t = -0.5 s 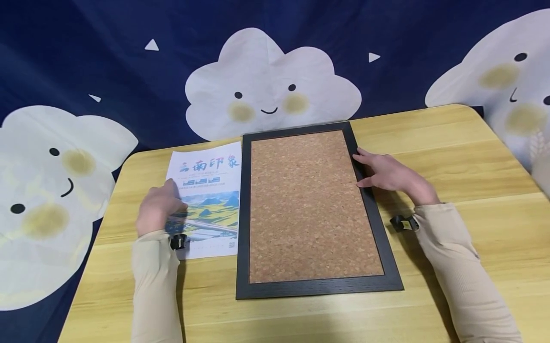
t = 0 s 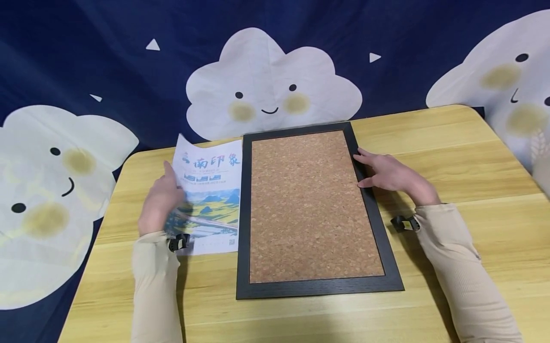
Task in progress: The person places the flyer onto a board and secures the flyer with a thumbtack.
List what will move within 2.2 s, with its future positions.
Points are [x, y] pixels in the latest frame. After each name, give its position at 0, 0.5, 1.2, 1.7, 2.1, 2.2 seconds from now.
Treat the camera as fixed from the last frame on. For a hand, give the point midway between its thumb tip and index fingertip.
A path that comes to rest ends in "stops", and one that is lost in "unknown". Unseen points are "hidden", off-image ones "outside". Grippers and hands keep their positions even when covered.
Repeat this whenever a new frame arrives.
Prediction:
landscape travel flyer: [205, 196] [208, 195] [202, 181] [196, 156] [192, 147] [191, 142]
left hand: [167, 173] [178, 170] [173, 157] [151, 145] [143, 142] [142, 141]

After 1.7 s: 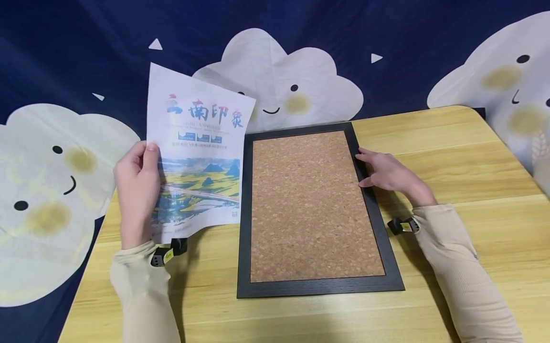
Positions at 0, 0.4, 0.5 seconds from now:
landscape travel flyer: [198, 155] [195, 146] [193, 141]

